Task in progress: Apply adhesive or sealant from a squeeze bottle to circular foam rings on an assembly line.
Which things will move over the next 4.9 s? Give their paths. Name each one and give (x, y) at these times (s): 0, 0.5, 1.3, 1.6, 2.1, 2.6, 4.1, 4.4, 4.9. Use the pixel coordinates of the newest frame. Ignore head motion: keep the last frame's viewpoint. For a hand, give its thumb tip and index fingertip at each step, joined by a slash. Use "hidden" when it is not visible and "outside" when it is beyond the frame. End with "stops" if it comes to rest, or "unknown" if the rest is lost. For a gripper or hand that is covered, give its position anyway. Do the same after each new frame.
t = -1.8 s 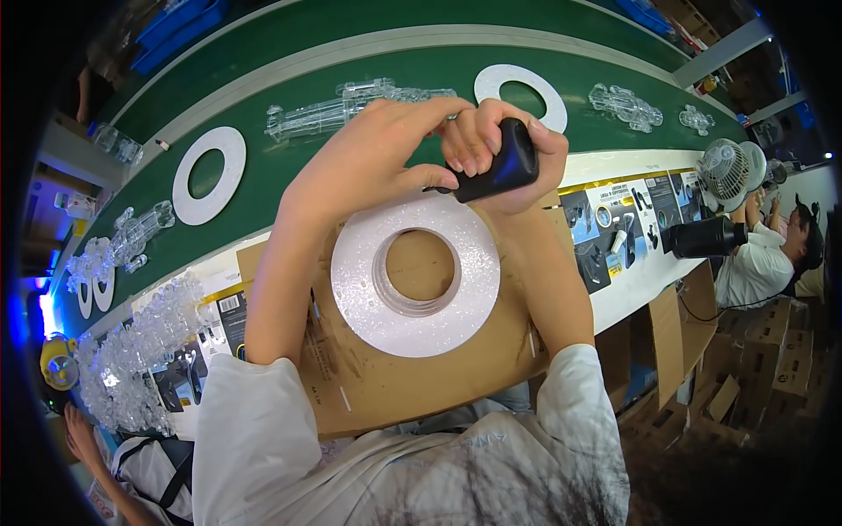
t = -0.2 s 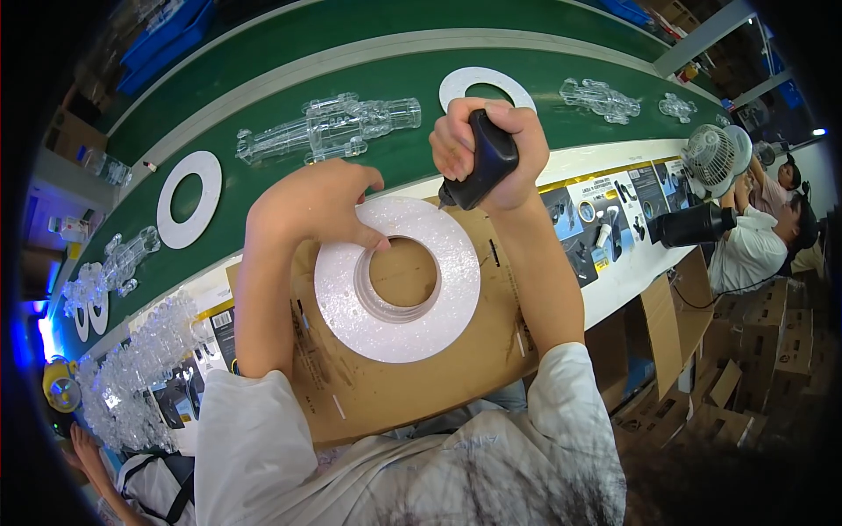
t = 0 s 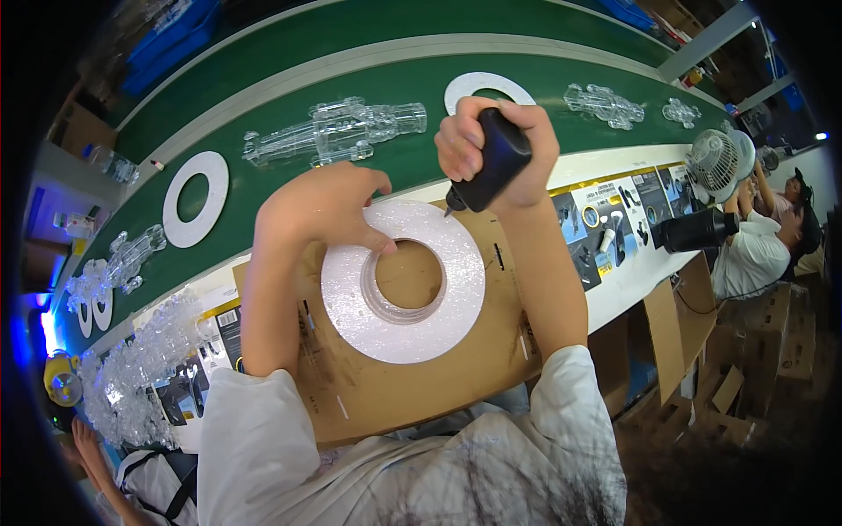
black squeeze bottle: (492, 160) (474, 183) (472, 180) (488, 170) (497, 176) (506, 167) (672, 179) (672, 181) (662, 173)
large clear plastic figurine: (338, 131) (338, 131) (338, 131) (338, 131) (315, 143) (282, 148) (289, 140) stops
left hand: (383, 254)/(378, 193) (383, 254)/(377, 189) (387, 211)/(365, 174) (364, 149)/(351, 93) (347, 176)/(342, 112) (320, 176)/(308, 114) (446, 149)/(448, 100) (446, 144)/(447, 99) (390, 141)/(383, 140)
right hand: (510, 98)/(485, 142) (482, 107)/(465, 172) (476, 117)/(461, 173) (514, 104)/(491, 148) (533, 99)/(515, 140) (547, 90)/(535, 132) (710, 167)/(703, 179) (709, 163)/(702, 180) (703, 154)/(696, 170)

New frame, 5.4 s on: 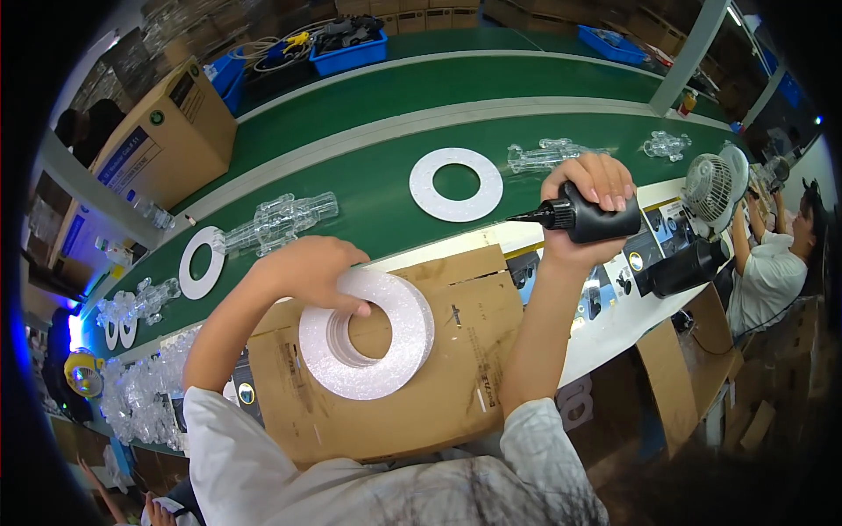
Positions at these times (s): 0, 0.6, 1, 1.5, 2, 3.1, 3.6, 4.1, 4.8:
black squeeze bottle: (589, 216) (662, 249) (679, 276) (664, 251) (663, 251) (640, 225) (640, 228) (610, 213) (408, 242)
white foam ring: (455, 184) (455, 184) (455, 184) (451, 185) (475, 176) (466, 172) stops
clear plastic figurine: (558, 155) (556, 157) (578, 152) (570, 154) stops
white foam ring: (363, 334) (363, 334) (363, 334) (363, 334) (363, 334) (361, 332) (375, 184) (366, 200) (324, 216)
left hand: (361, 302)/(360, 262) (510, 175)/(502, 145) (539, 170)/(530, 146) (422, 179)/(411, 134) (456, 165)/(447, 131) (342, 301)/(331, 280) (357, 163)/(352, 147) (363, 179)/(353, 161) (347, 298)/(334, 271)
right hand: (633, 180)/(632, 201) (693, 237)/(684, 251) (711, 266)/(703, 278) (698, 243)/(689, 255) (698, 240)/(689, 256) (684, 216)/(673, 227) (681, 216)/(671, 229) (655, 191)/(647, 207) (422, 177)/(411, 220)

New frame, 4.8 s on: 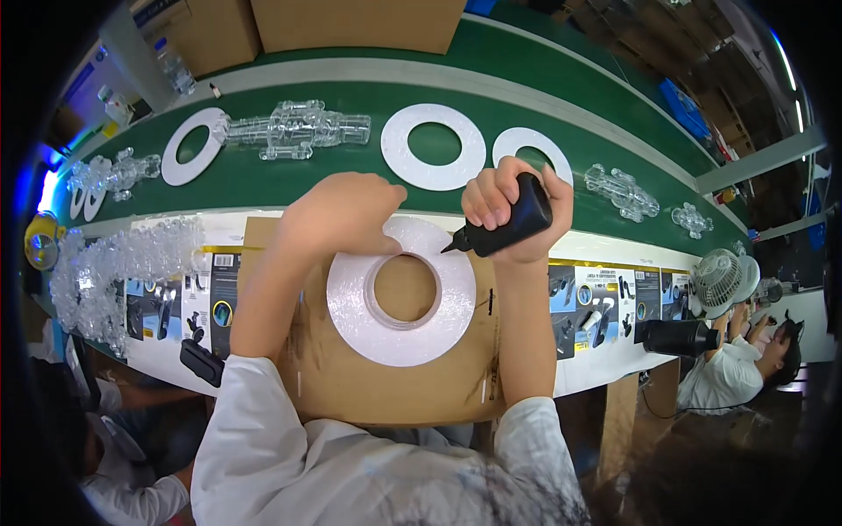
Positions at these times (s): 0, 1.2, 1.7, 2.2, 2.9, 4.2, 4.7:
black squeeze bottle: (507, 220) (492, 223) (494, 223) (513, 217) (509, 217) (482, 230) (481, 229)
left hand: (392, 244)/(383, 208) (391, 261)/(382, 226) (387, 260)/(378, 235) (388, 248)/(389, 229) (380, 252)/(379, 236) stops
right hand: (550, 165)/(521, 201) (534, 171)/(501, 205) (533, 172)/(502, 204) (564, 172)/(527, 199) (555, 173)/(519, 200) (535, 187)/(495, 211) (528, 184)/(493, 210)

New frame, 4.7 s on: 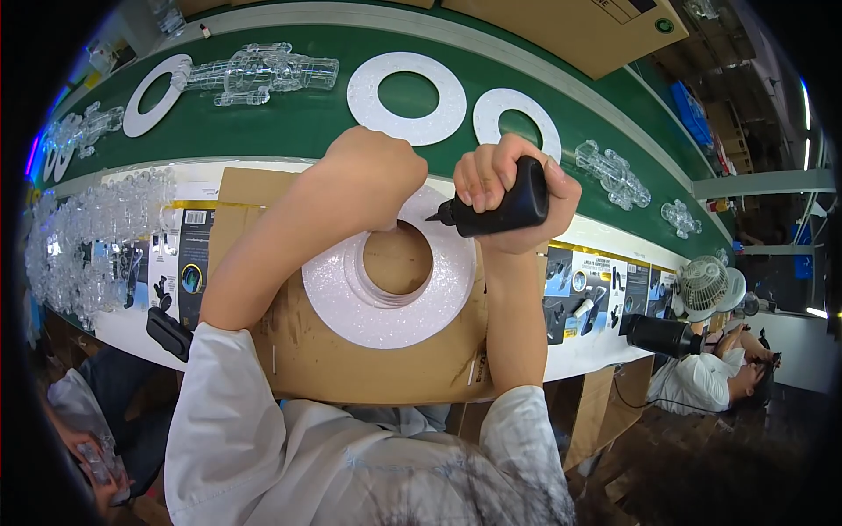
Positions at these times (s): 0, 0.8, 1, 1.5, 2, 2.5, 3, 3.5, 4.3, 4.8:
black squeeze bottle: (499, 203) (531, 182) (521, 174) (510, 111) (404, 62) (416, 99) (472, 106) (433, 175) (482, 130) (523, 172)
left hand: (375, 215)/(375, 193) (452, 206)/(435, 153) (482, 210)/(471, 160) (475, 127)/(492, 74) (461, 54)/(462, 10) (481, 94)/(468, 101) (489, 129)/(486, 54) (478, 277)/(501, 212) (528, 163)/(525, 123) (491, 136)/(518, 72)
right hand: (559, 161)/(515, 184) (628, 154)/(547, 151) (621, 156)/(535, 148) (512, 145)/(477, 113) (486, 156)/(502, 90) (452, 157)/(455, 107) (424, 167)/(490, 78) (433, 244)/(467, 89) (452, 201)/(521, 71) (534, 164)/(544, 96)

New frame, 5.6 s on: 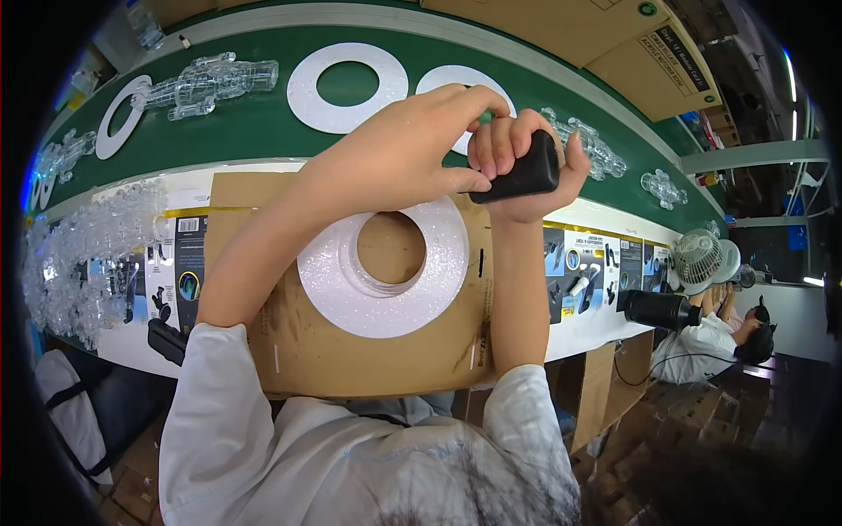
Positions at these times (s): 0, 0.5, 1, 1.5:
left hand: (474, 180)/(496, 117) (476, 180)/(497, 120) (472, 181)/(495, 122) (384, 200)/(386, 155)

